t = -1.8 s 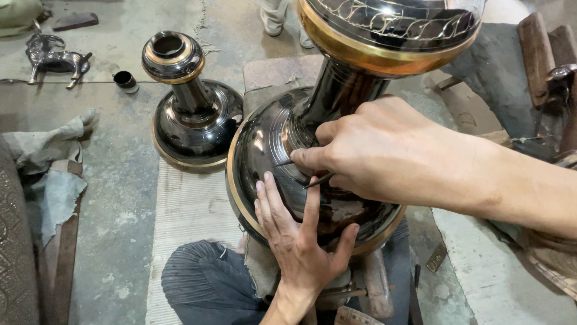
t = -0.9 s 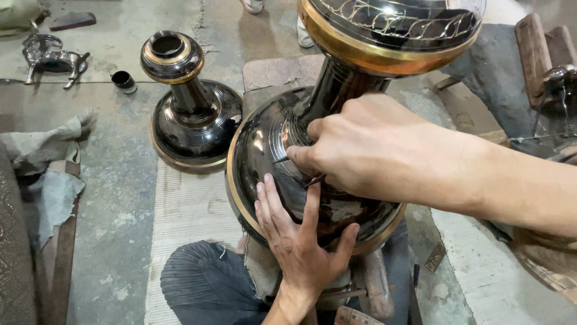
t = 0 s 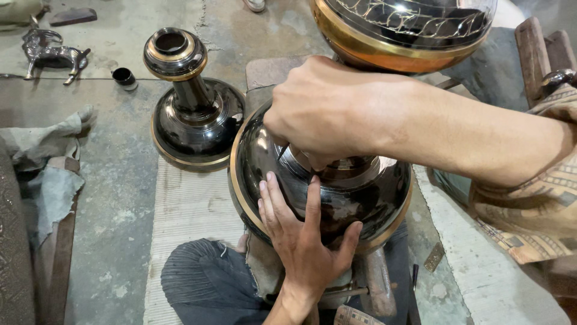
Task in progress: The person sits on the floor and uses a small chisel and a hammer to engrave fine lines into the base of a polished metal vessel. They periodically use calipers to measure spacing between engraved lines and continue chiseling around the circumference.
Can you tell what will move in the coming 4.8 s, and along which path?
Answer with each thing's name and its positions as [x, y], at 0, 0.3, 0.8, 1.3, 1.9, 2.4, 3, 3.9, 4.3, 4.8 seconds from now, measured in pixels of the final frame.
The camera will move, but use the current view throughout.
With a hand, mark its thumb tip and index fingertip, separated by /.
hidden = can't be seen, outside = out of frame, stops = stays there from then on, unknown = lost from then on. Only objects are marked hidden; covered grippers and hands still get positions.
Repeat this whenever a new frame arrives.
large black and gold metal vase: [341, 122] [340, 123] [341, 126] [343, 132] [340, 133] [345, 135] [347, 135] [346, 135] [357, 128] [357, 128]
dark metal calipers: [287, 147] [285, 149] [288, 150] [414, 187] [477, 246] [448, 247] [411, 242] [426, 260] [425, 263] [375, 177]
left hand: [358, 222]/[314, 178] [358, 221]/[314, 178] [357, 221]/[314, 178] [329, 168]/[292, 121] [362, 116]/[364, 57] [391, 96]/[374, 51] [388, 109]/[368, 57] [384, 116]/[375, 63] [392, 108]/[346, 49] [362, 197]/[369, 180]
right hand: [314, 149]/[312, 128] [313, 148]/[308, 129] [319, 146]/[315, 133] [405, 204]/[393, 150] [453, 266]/[469, 221] [436, 270]/[445, 254] [426, 281]/[414, 235] [450, 281]/[425, 238] [423, 263]/[424, 240] [381, 196]/[389, 167]

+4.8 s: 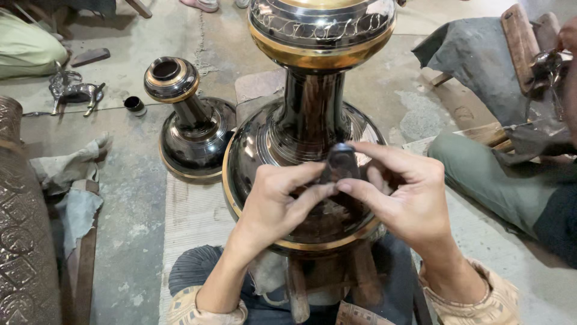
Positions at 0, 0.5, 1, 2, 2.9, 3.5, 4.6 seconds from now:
dark metal calipers: [340, 167] [317, 134] [318, 132] [331, 136] [332, 136] [316, 134] [306, 131]
left hand: [328, 188]/[332, 170] [315, 176]/[315, 146] [312, 170]/[315, 141] [317, 174]/[316, 143] [319, 174]/[319, 141] [313, 171]/[314, 153] [303, 172]/[304, 154]
right hand: [349, 185]/[353, 156] [342, 174]/[343, 158] [341, 172]/[341, 156] [349, 172]/[344, 157] [347, 168]/[346, 153] [350, 158]/[349, 111] [345, 113]/[354, 79]

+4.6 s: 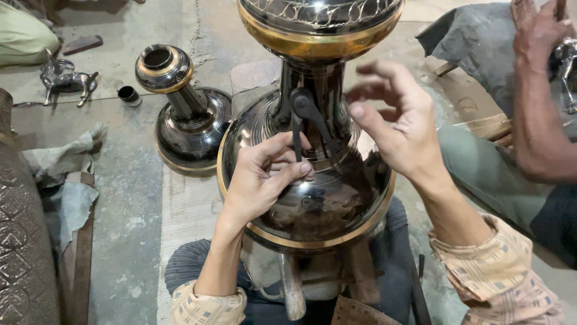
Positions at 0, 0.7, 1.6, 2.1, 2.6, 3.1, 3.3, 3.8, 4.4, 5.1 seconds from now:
dark metal calipers: [310, 125] [313, 123] [333, 129] [331, 128] [327, 126] [252, 117] [143, 129] [222, 154] [212, 159] [306, 133]
left hand: [307, 167]/[308, 148] [311, 166]/[311, 147] [318, 169]/[323, 137] [318, 170]/[322, 138] [317, 170]/[319, 142] [270, 155]/[266, 137] [194, 156]/[180, 141] [250, 184]/[243, 164] [238, 185]/[231, 168] [310, 168]/[310, 150]
right hand: [353, 106]/[363, 69] [346, 163]/[343, 147] [347, 171]/[349, 157] [347, 170]/[347, 152] [347, 167]/[346, 150] [359, 163]/[356, 134] [360, 152]/[362, 125] [322, 118]/[304, 49] [300, 110]/[308, 57] [354, 160]/[345, 145]

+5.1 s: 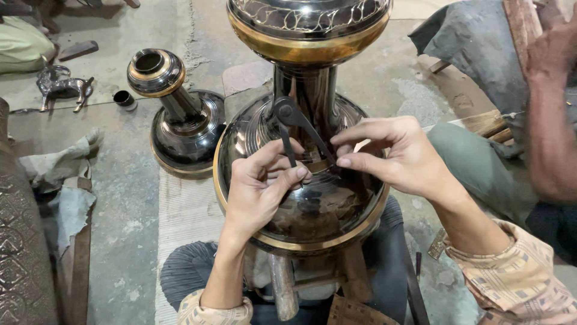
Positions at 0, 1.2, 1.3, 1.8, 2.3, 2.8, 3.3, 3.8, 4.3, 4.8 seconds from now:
dark metal calipers: [298, 134] [311, 128] [313, 128] [327, 130] [326, 129] [302, 130] [284, 133] [312, 137] [317, 131] [324, 130]
left hand: [303, 168]/[303, 151] [307, 165]/[309, 146] [309, 165]/[308, 144] [315, 168]/[317, 138] [316, 166]/[319, 136] [308, 163]/[307, 144] [293, 168]/[291, 150] [312, 171]/[313, 155] [314, 167]/[315, 151] [318, 167]/[319, 147]
right hand: [346, 160]/[337, 145] [345, 164]/[338, 153] [347, 165]/[340, 152] [348, 167]/[345, 153] [346, 166]/[345, 147] [363, 122]/[366, 80] [289, 111]/[291, 45] [308, 102]/[313, 65] [360, 162]/[354, 151] [356, 167]/[351, 154]

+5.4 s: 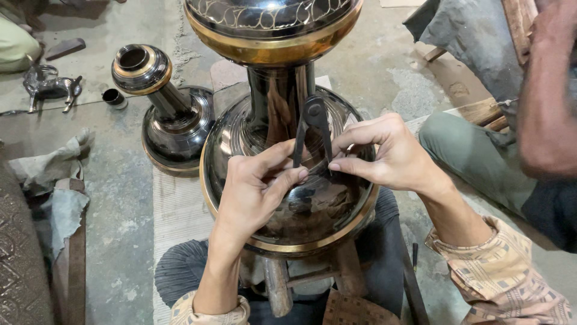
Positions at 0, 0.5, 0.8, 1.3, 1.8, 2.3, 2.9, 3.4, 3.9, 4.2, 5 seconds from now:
dark metal calipers: [315, 131] [304, 129] [280, 138] [166, 149] [162, 115] [155, 130] [180, 285] [239, 313] hidden hidden hidden
small dark engraving chisel: [415, 255] [415, 255] [415, 255] [415, 255] [415, 255] [414, 255] [454, 217] [373, 197] [357, 200] [363, 193] [352, 192]
left hand: [303, 170]/[302, 139] [299, 169]/[298, 143] [285, 170]/[283, 155] [205, 159]/[191, 150] [194, 134]/[182, 124] [187, 149]/[174, 138] [187, 307]/[184, 293] [237, 317]/[228, 302] [283, 150]/[213, 97] [315, 93]/[282, 53] [318, 95]/[275, 47]
right hand: [334, 165]/[333, 154] [328, 160]/[328, 146] [358, 140]/[357, 113] [380, 142]/[357, 149] [414, 189]/[411, 183] [401, 268]/[410, 257] [448, 208]/[454, 199] [338, 192]/[346, 166] [324, 187]/[331, 152] [326, 187]/[325, 168] [319, 186]/[321, 170]

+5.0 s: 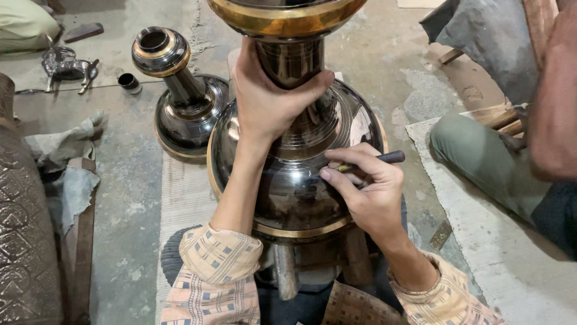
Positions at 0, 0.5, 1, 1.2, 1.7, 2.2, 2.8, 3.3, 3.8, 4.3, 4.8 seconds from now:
small dark engraving chisel: [363, 162] [360, 163] [360, 165] [361, 165] [362, 166] [361, 167] [360, 173] [360, 178] [361, 188] stops
right hand: [326, 173]/[329, 157] [325, 171]/[328, 172] [324, 170]/[327, 172] [325, 170]/[328, 172] [325, 172]/[329, 174] [325, 172]/[328, 174] [326, 178]/[329, 180] [328, 184]/[330, 188] [328, 194]/[332, 199] [326, 191]/[332, 195] [328, 196]/[333, 202]

